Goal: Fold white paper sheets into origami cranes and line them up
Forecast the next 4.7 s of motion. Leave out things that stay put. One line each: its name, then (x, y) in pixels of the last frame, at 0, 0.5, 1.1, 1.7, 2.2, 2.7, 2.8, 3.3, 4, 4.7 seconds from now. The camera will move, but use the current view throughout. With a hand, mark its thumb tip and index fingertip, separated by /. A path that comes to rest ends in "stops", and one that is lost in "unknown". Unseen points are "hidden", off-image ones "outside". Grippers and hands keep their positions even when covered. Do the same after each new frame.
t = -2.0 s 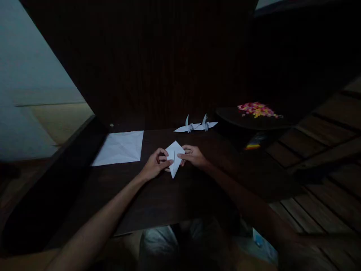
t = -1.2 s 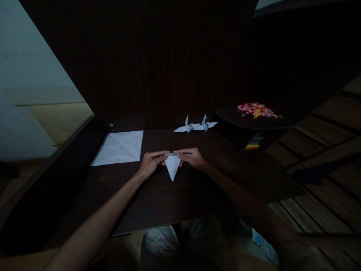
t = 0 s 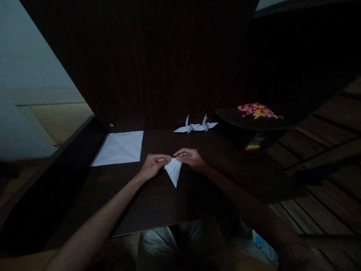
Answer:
white folded origami paper: (174, 169) (174, 164) (172, 161) (173, 163) (174, 165) (175, 164) stops
left hand: (172, 160)/(173, 159) (169, 153)/(171, 154) (169, 155)/(166, 152) (171, 157)/(169, 152) (171, 158)/(172, 156) (170, 155)/(170, 155) (170, 156)/(170, 152) (170, 156)/(169, 152) (168, 156)/(168, 152) (165, 162)/(170, 150)
right hand: (177, 159)/(175, 156) (177, 157)/(176, 153) (178, 154)/(177, 152) (176, 157)/(175, 153) (177, 156)/(176, 155) (177, 154)/(176, 153) (177, 155)/(176, 153) (178, 153)/(177, 147) (181, 156)/(179, 154) (182, 151)/(181, 149)

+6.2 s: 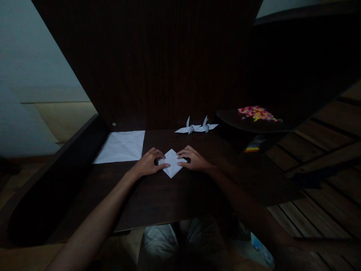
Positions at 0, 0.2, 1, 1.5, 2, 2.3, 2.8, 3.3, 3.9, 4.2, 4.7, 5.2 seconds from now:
white folded origami paper: (172, 163) (172, 164) (171, 163) (172, 163) (172, 163) (174, 164) (178, 165) (178, 163) (177, 162) (177, 162) (178, 170) (178, 177)
left hand: (168, 166)/(167, 160) (166, 174)/(165, 162) (166, 169)/(166, 161) (162, 161)/(167, 158) (163, 162)/(168, 152) (165, 159)/(168, 151) (171, 165)/(171, 161) (170, 166)/(170, 155) (171, 164)/(170, 149) (169, 162)/(170, 148) (171, 166)/(174, 160) unknown
right hand: (178, 165)/(176, 161) (180, 172)/(176, 161) (180, 167)/(177, 161) (181, 167)/(177, 161) (180, 168)/(176, 158) (178, 164)/(175, 157) (178, 157)/(179, 157) (179, 158)/(180, 152) (179, 160)/(178, 149) (178, 161)/(178, 148) (177, 160)/(176, 155) (176, 164)/(173, 158)

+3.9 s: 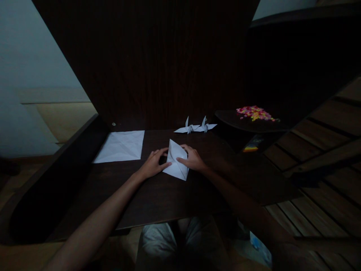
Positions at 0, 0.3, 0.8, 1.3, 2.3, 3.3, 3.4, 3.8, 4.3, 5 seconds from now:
white folded origami paper: (177, 162) (176, 162) (177, 170) (177, 176) (177, 175) (172, 161) (173, 161) (171, 162) (171, 165) (172, 165)
left hand: (170, 164)/(169, 149) (169, 161)/(169, 147) (170, 165)/(173, 160) unknown
right hand: (178, 159)/(177, 148) (177, 161)/(177, 148) (176, 160)/(175, 155) (175, 163)/(172, 158) (177, 155)/(175, 154) (178, 161)/(177, 147) (178, 161)/(177, 147) (175, 161)/(174, 155) (176, 165)/(171, 162) (177, 162)/(173, 156)

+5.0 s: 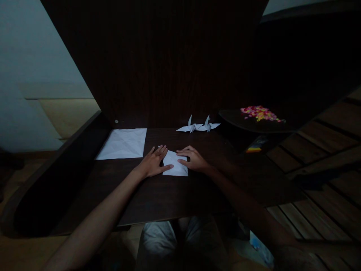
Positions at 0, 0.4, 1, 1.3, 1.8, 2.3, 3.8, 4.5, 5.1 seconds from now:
white folded origami paper: (174, 163) (176, 162) (176, 163) (174, 164) (171, 155) (175, 162) (172, 160) (177, 161) (178, 159)
left hand: (172, 167)/(169, 150) (172, 165)/(174, 153) (173, 160)/(175, 159) (172, 157)/(171, 159) (167, 149)/(166, 148) (171, 156)/(171, 149) (165, 165)/(165, 160) (171, 166)/(172, 160) (170, 165)/(171, 160)
right hand: (179, 161)/(175, 155) (180, 158)/(178, 152) (176, 161)/(175, 150) (177, 160)/(172, 154) (181, 149)/(183, 140) (179, 156)/(181, 144) (177, 173)/(175, 157) (178, 157)/(177, 155) (179, 156)/(180, 154)

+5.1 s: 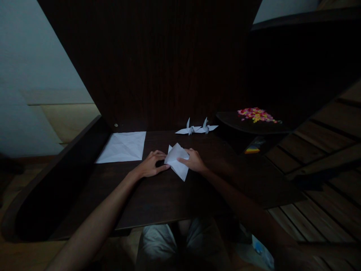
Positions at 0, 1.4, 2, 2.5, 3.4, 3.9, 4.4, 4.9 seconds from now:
white folded origami paper: (178, 161) (175, 161) (175, 161) (175, 165) (174, 165) (173, 163) (171, 163) (171, 168)
left hand: (170, 167)/(170, 162) (171, 164)/(173, 157) (173, 168)/(176, 158) (174, 172)/(175, 160) (175, 173)/(173, 156) (172, 169)/(170, 153) (171, 168)/(172, 152) (173, 174)/(175, 157)
right hand: (178, 159)/(180, 156) (178, 157)/(179, 151) (179, 159)/(178, 153) (177, 160)/(177, 152) (176, 162)/(175, 156) (177, 165)/(174, 160) (174, 169)/(170, 158) (176, 162)/(170, 156)

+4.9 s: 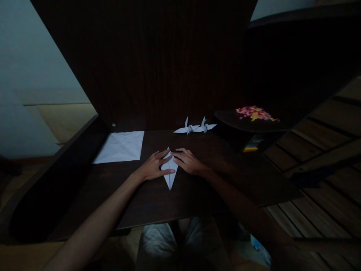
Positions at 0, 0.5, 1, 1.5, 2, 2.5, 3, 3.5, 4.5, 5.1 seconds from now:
white folded origami paper: (170, 168) (170, 170) (171, 170) (171, 160) (169, 158) (170, 159) (171, 159) stops
left hand: (172, 173)/(174, 157) (173, 176)/(176, 161) (173, 178)/(176, 153) (166, 165)/(168, 157) (163, 162)/(169, 160) (169, 166)/(170, 163) (167, 161)/(170, 161) (168, 164)/(171, 163) (170, 165)/(174, 163) (168, 170)/(173, 163)
right hand: (174, 161)/(169, 155) (175, 160)/(169, 153) (175, 159)/(171, 153) (180, 155)/(180, 151) (175, 166)/(169, 160) (174, 164)/(171, 163) (174, 161)/(170, 160) (174, 161)/(170, 151) (175, 162)/(171, 159) (179, 167)/(172, 161)

